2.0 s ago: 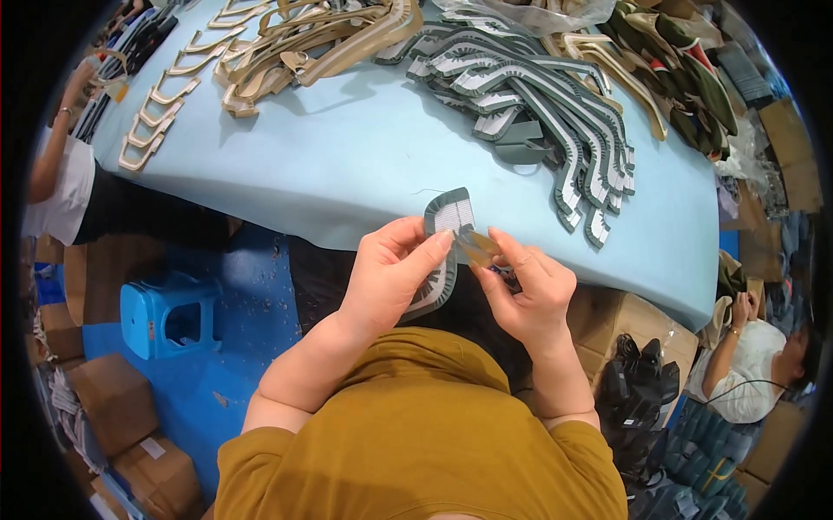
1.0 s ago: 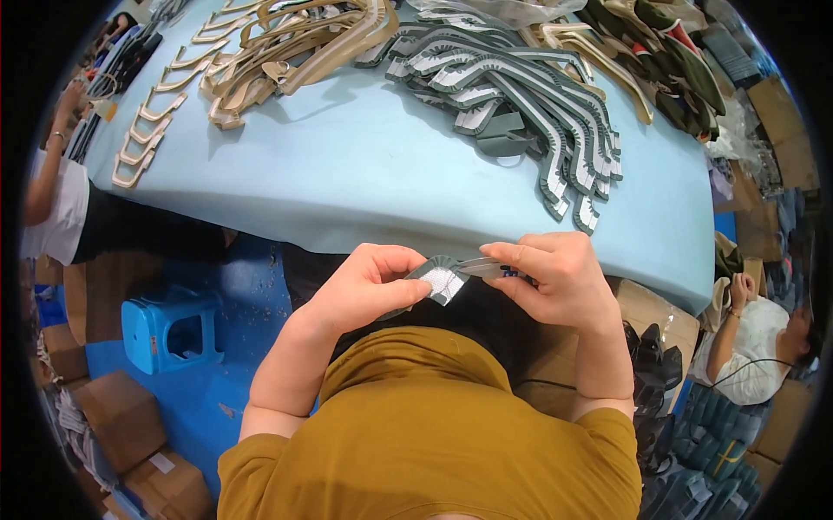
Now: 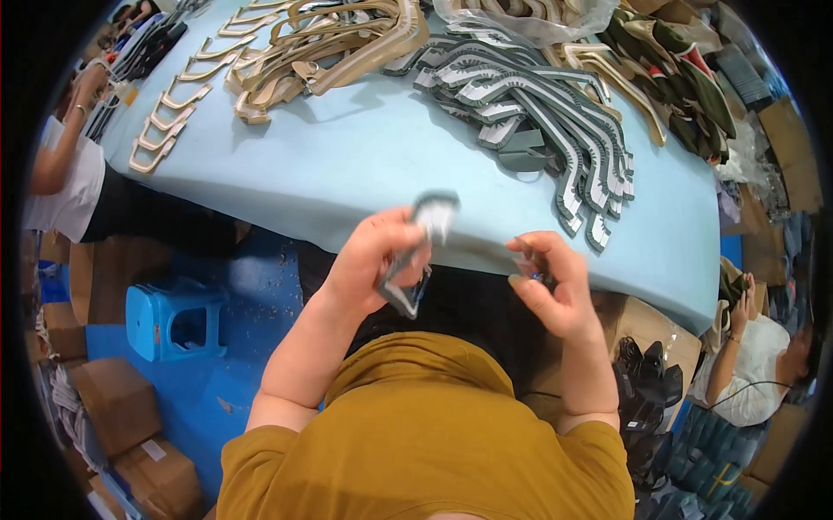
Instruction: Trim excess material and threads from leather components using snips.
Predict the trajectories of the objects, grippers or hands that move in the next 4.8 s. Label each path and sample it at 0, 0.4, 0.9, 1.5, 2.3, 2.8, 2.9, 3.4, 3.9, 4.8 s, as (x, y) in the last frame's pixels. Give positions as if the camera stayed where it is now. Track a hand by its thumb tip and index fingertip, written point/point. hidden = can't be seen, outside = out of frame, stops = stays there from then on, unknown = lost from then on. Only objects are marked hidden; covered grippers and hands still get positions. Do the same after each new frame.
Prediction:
metal thread snips: (528, 268) (465, 288) (481, 191) (501, 283) (495, 284) (521, 266) (525, 269) (514, 265) (495, 253) (498, 279)
curved green and white leather strip: (401, 266) (415, 209) (441, 194) (439, 184) (434, 180) (392, 176) (386, 176) (385, 203) (381, 207) (360, 241)
left hand: (415, 229)/(432, 230) (372, 163)/(394, 154) (456, 293)/(460, 294) (455, 255)/(460, 253) (451, 257)/(458, 258) (446, 219)/(453, 222) (451, 214)/(458, 218) (446, 208)/(458, 224) (447, 216)/(457, 229) (429, 266)/(441, 231)
right hand: (513, 285)/(517, 244) (450, 278)/(454, 273) (466, 202)/(455, 210) (504, 301)/(502, 266) (502, 298)/(500, 273) (518, 281)/(523, 251) (520, 280)/(528, 251) (510, 278)/(523, 246) (503, 269)/(515, 238) (499, 294)/(503, 265)

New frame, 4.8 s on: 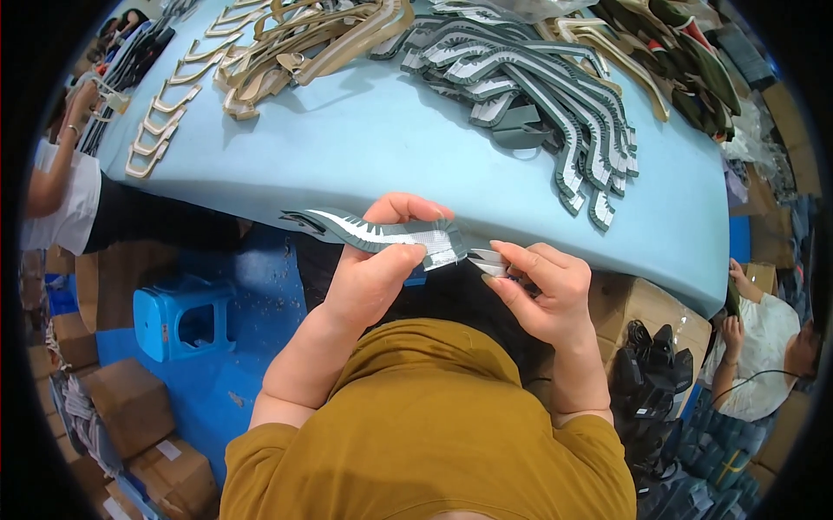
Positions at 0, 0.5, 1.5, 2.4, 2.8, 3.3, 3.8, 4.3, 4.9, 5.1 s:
metal thread snips: (495, 263) (488, 267) (495, 268) (485, 268) (492, 266) (492, 271) (518, 223) (526, 237) (526, 223) (516, 227)
curved green and white leather strip: (346, 229) (353, 221) (361, 218) (362, 215) (359, 210) (353, 204) hidden hidden hidden hidden
left hand: (418, 251)/(431, 214) (421, 246)/(439, 216) (422, 251)/(443, 222) (431, 250)/(445, 222) (427, 237)/(441, 213) (419, 231)/(437, 216) outside outside (570, 108)/(578, 89) (565, 105)/(571, 87)
right hand: (497, 278)/(500, 247) (491, 285)/(493, 253) (501, 282)/(501, 253) (492, 287)/(493, 257) (497, 286)/(497, 254) (495, 286)/(489, 262) (500, 235)/(500, 206) (513, 251)/(506, 216) (506, 237)/(505, 201) (501, 237)/(501, 203)

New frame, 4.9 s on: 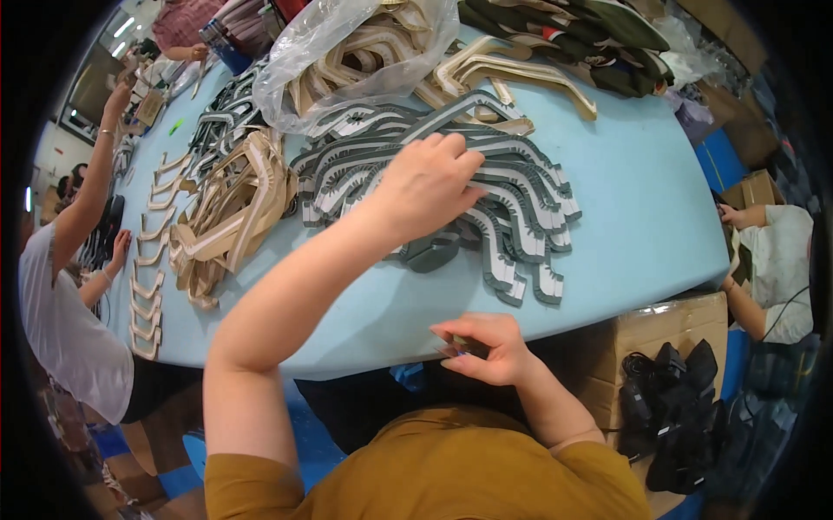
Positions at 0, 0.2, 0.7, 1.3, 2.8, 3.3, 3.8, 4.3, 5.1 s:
metal thread snips: (463, 346) (456, 352) (471, 332) (443, 351) (400, 412) (403, 411) (402, 400) (407, 401) (410, 395)
curved green and white leather strip: (456, 169) (462, 164) (350, 74) (347, 394) (364, 446) (367, 448) (389, 438) (389, 451) (394, 440)
left hand: (473, 189)/(473, 163) (470, 183)/(468, 160) (358, 123)/(359, 103) (358, 406)/(373, 384) (376, 408)/(386, 440) (377, 409)/(390, 439) (367, 400)/(381, 395) (372, 411)/(382, 395) (376, 407)/(384, 393)
right hand: (449, 366)/(436, 335) (445, 366)/(433, 338) (467, 339)/(451, 315) (414, 368)/(418, 359) (420, 408)/(401, 399) (430, 411)/(411, 402) (420, 401)/(402, 390) (424, 404)/(409, 393) (425, 400)/(413, 388)

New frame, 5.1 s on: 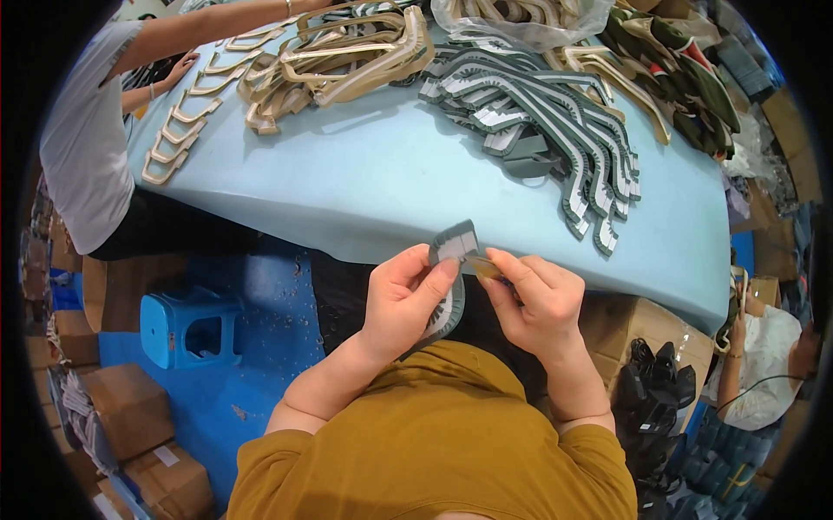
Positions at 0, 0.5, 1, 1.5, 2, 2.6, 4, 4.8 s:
metal thread snips: (484, 265) (556, 267) (528, 262) (528, 204) (514, 246) (511, 249) (494, 269) (504, 264)
curved green and white leather strip: (448, 309) (461, 267) (471, 288) (434, 249) (388, 203) (378, 195) (391, 204) (400, 345)
left hand: (447, 263)/(457, 254) (442, 264)/(465, 242) (475, 282)/(477, 273) (462, 287)/(466, 299) (370, 190)/(397, 190) (451, 243)/(449, 251) (459, 260)/(462, 266) (455, 272)/(465, 253)
right hand: (492, 278)/(497, 253) (521, 269)/(520, 270) (493, 262)/(495, 248) (505, 199)/(489, 200) (489, 263)/(483, 251) (495, 262)/(494, 247) (505, 279)/(502, 255) (515, 278)/(517, 250)

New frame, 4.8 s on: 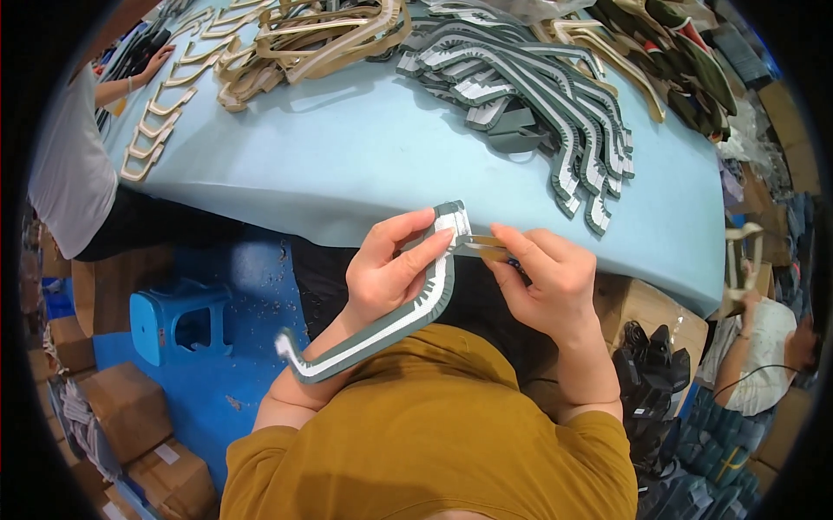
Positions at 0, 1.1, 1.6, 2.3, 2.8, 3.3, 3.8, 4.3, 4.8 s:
metal thread snips: (489, 246) (488, 255) (492, 261) (566, 214) (486, 246) (475, 244) (483, 243) (478, 243) (444, 269)
curved green and white leather strip: (380, 335) (383, 338) (383, 339) (340, 289) (322, 239) (325, 244) (325, 242) (330, 243) (397, 241)
left hand: (436, 254)/(447, 235) (440, 269)/(445, 242) (444, 264)/(455, 249) (447, 264)/(447, 252) (402, 222)/(414, 222) (414, 230)/(426, 228) (414, 230)/(429, 229) (422, 235)/(434, 233) (379, 227)/(398, 228)
right hand: (501, 260)/(502, 231) (504, 268)/(502, 241) (500, 276)/(500, 250) (532, 203)/(534, 218) (482, 259)/(487, 224) (476, 264)/(480, 225) (487, 261)/(490, 225) (480, 256)/(481, 233) (444, 273)/(453, 267)

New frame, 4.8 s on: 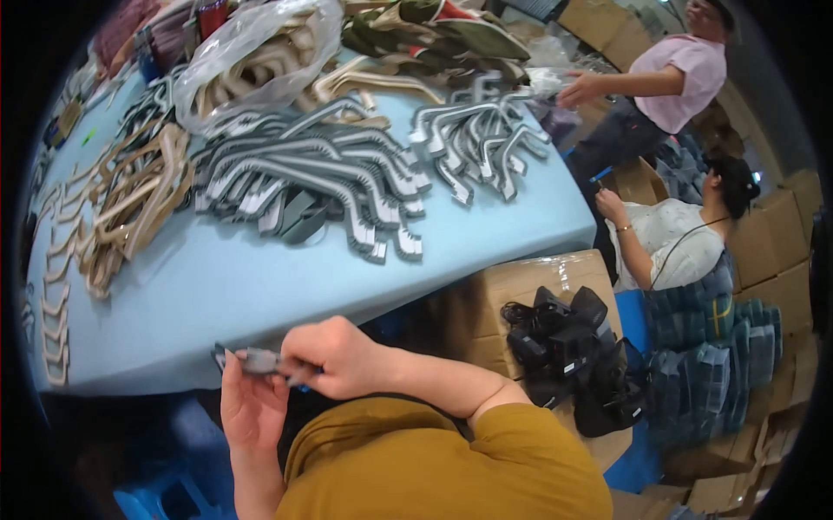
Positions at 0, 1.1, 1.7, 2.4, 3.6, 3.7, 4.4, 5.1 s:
metal thread snips: (289, 368) (318, 348) (326, 350) (327, 350) (309, 372) (294, 360) (489, 239) (553, 253)
curved green and white leather strip: (250, 361) (199, 377) (209, 367) (212, 365) (217, 362) (163, 325) hidden hidden
curved green and white leather strip: hidden hidden hidden hidden hidden hidden (474, 118) (503, 151)
left hand: (232, 357)/(245, 351) (261, 363)/(253, 347) (270, 364)/(267, 346) (265, 359)/(270, 342) (208, 333)/(230, 314) (146, 284)/(170, 267) (173, 28)/(164, 12) (486, 153)/(487, 143)
right hand: (292, 370)/(294, 363) (329, 362)/(310, 338) (335, 359)/(316, 342) (335, 359)/(317, 346) (302, 366)/(281, 365) (295, 361)/(275, 357) (481, 218)/(470, 227) (566, 217)/(563, 226)

